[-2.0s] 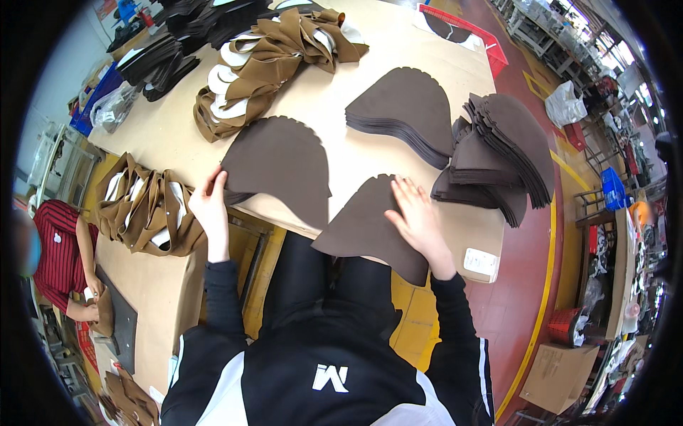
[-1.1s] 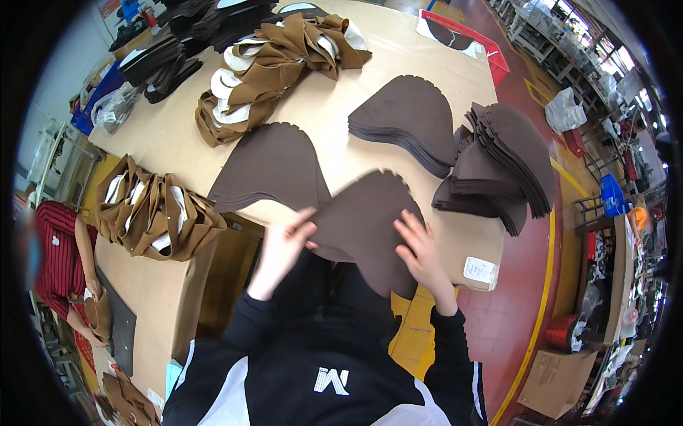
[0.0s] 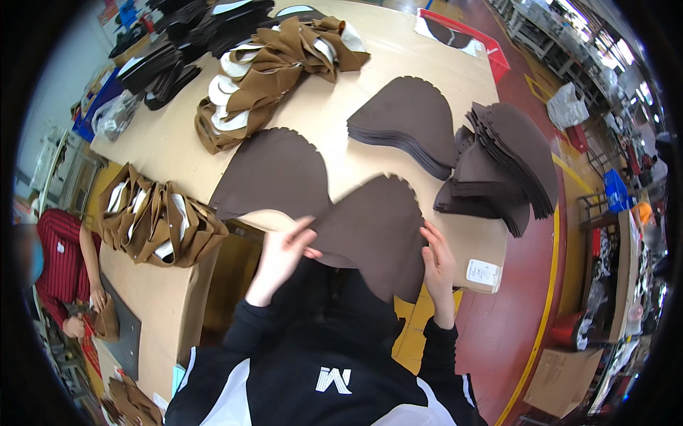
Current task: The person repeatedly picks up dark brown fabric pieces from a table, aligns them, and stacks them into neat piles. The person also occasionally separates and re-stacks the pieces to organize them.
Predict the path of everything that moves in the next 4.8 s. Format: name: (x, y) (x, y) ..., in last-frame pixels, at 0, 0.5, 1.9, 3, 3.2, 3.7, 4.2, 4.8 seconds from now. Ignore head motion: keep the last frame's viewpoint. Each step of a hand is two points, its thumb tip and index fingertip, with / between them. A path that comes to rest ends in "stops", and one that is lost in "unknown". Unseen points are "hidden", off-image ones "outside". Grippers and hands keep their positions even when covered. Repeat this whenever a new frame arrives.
thin stack of dark brown fabric pieces: (382, 241) (379, 234) (378, 236) (362, 267) (358, 267) (368, 243) (358, 246) (360, 239)
dark brown fabric piece: (369, 229) (278, 172) hidden hidden hidden hidden hidden hidden
dark brown fabric piece: hidden hidden hidden hidden hidden (368, 240) (278, 169) (273, 164)
left hand: (310, 233)/(307, 216) (286, 243)/(279, 224) (305, 248)/(302, 241) (330, 270)/(324, 263) (329, 278)/(323, 256) (319, 257)/(316, 249) (238, 190)/(240, 190) (308, 248)/(301, 241)
right hand: (421, 248)/(421, 230) (355, 264)/(358, 228) (354, 303)/(342, 285) (348, 276)/(346, 237) (357, 256)/(358, 219) (369, 289)/(353, 269) (386, 221)/(385, 198) (330, 289)/(326, 256)

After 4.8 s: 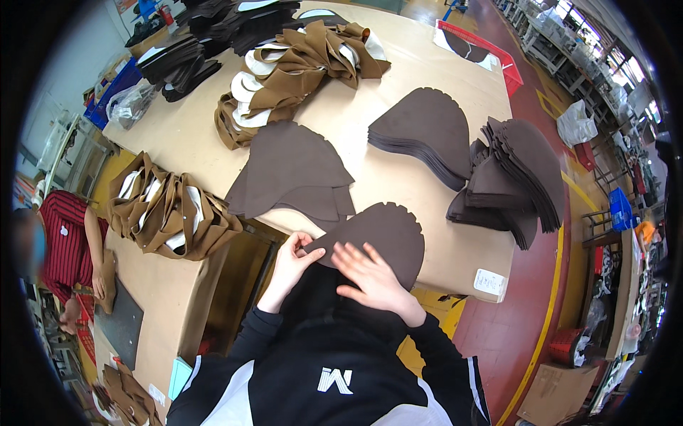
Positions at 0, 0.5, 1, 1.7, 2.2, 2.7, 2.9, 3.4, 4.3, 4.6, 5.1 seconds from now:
stack of dark brown fabric pieces: (290, 179) (290, 179) (290, 179) (290, 179) (290, 179) (302, 193) (302, 217) (359, 218) (390, 186) (396, 191) (397, 212)
thin stack of dark brown fabric pieces: (374, 243) (376, 252) (371, 245) (389, 238) (295, 171) hidden hidden hidden hidden hidden hidden
dark brown fabric piece: (374, 241) (370, 239) (291, 176) (291, 176) hidden hidden hidden hidden hidden hidden hidden
left hand: (321, 249)/(314, 243) (309, 218)/(306, 214) (293, 231)/(295, 240) (388, 272)/(383, 275) (276, 200)/(284, 204) (280, 197)/(251, 185) (277, 223)/(267, 217) (318, 259)/(310, 231) (362, 209)/(347, 150) (369, 210)/(347, 160) (353, 232)/(308, 200)
right hand: (341, 290)/(338, 258) (410, 244)/(429, 219) (391, 246)/(401, 221) (464, 235)/(462, 225) (401, 219)/(407, 207) (342, 197)/(353, 166) (345, 216)/(355, 182) (378, 233)/(401, 178) (416, 210)/(444, 184) (415, 218)/(443, 199) (416, 243)/(452, 222)

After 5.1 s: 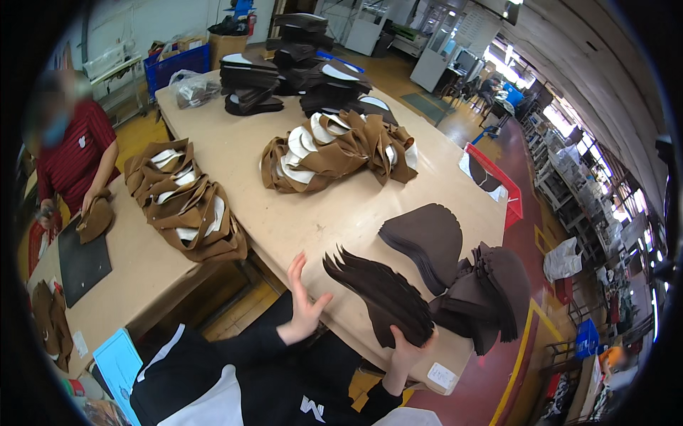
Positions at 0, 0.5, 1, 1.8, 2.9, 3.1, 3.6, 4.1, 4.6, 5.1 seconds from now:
stack of dark brown fabric pieces: (384, 295) (374, 293) (383, 294) (370, 290) (371, 279) (370, 275) (374, 279) (368, 288) (350, 278) (350, 278)
left hand: (343, 298)/(316, 258) (355, 298)/(350, 268) (365, 302)/(369, 267) (344, 287)/(345, 277) (344, 295)/(346, 269) (344, 291)/(343, 272) (356, 296)/(355, 242) (355, 305)/(363, 261) (332, 273)/(332, 255) (319, 268)/(337, 252)
right hand: (389, 325)/(424, 316) (408, 328)/(416, 305) (421, 317)/(427, 298) (321, 340)/(337, 333) (380, 309)/(404, 296) (388, 298)/(424, 282) (370, 305)/(419, 286) (364, 306)/(415, 294) (351, 305)/(391, 298) (355, 310)/(376, 300)

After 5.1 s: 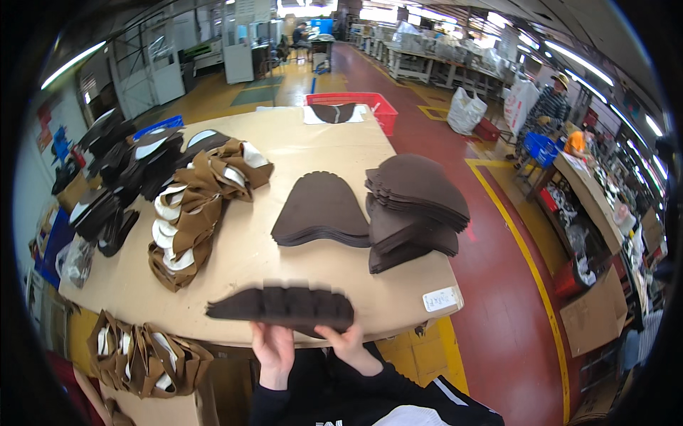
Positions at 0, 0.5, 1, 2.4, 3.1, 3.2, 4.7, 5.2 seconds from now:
stack of dark brown fabric pieces: (284, 307) (311, 201) stops
stack of dark brown fabric pieces: (419, 187) (419, 187) (419, 187) (329, 315) (340, 316) stops
left hand: (254, 322)/(258, 295) (269, 310)/(269, 302) (261, 311)/(261, 302) (299, 324)/(292, 309) (313, 320)/(308, 309) (313, 320)/(308, 308) (309, 321)/(304, 309) (308, 322)/(304, 309)
right hand: (315, 323)/(323, 300) (350, 215)/(345, 191) (407, 196)/(421, 172) (402, 304)/(396, 290) (556, 255)/(548, 225) (556, 255)/(549, 224) unknown

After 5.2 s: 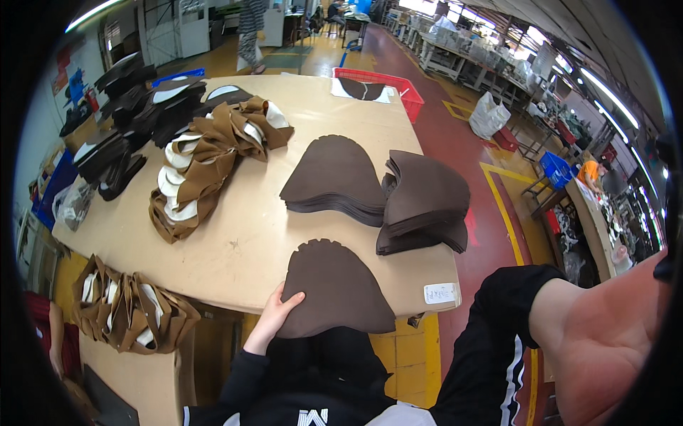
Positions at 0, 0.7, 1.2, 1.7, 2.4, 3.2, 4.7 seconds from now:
stack of dark brown fabric pieces: (333, 290) (330, 286) (325, 282) (333, 280) (326, 284) (324, 280) (319, 277)
dark brown fabric piece: hidden hidden hidden (330, 276) (235, 252) (219, 251) (219, 251)
left hand: (302, 294)/(299, 280) (310, 295)/(302, 272) (298, 308)/(279, 290) (288, 301)/(278, 288) (192, 271)/(185, 262) (276, 299)/(275, 289) (247, 283)/(247, 275)

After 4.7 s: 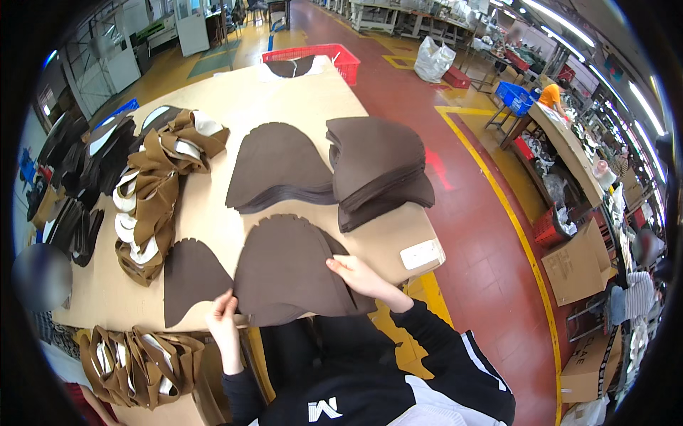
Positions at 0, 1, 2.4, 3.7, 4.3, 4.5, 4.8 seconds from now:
stack of dark brown fabric pieces: (293, 272) (297, 275) (309, 277) (302, 278) (305, 275) (297, 275) (302, 284)
dark brown fabric piece: hidden (295, 273) (252, 274) (197, 277) (197, 277) (197, 277) hidden
dark brown fabric piece: hidden hidden hidden (301, 276) (304, 273) (296, 273) (200, 274)
left hand: (229, 298)/(226, 290) (258, 306)/(248, 291) (209, 300)/(201, 293) (263, 302)/(262, 296) (253, 310)/(253, 303) (247, 308)/(245, 299) (164, 302)/(154, 294)
right hand: (328, 259)/(333, 271) (298, 289)/(286, 253) (331, 250)/(322, 233) (320, 243)/(322, 220) (296, 347)/(269, 313) (304, 328)/(279, 313) (292, 262)/(283, 230)

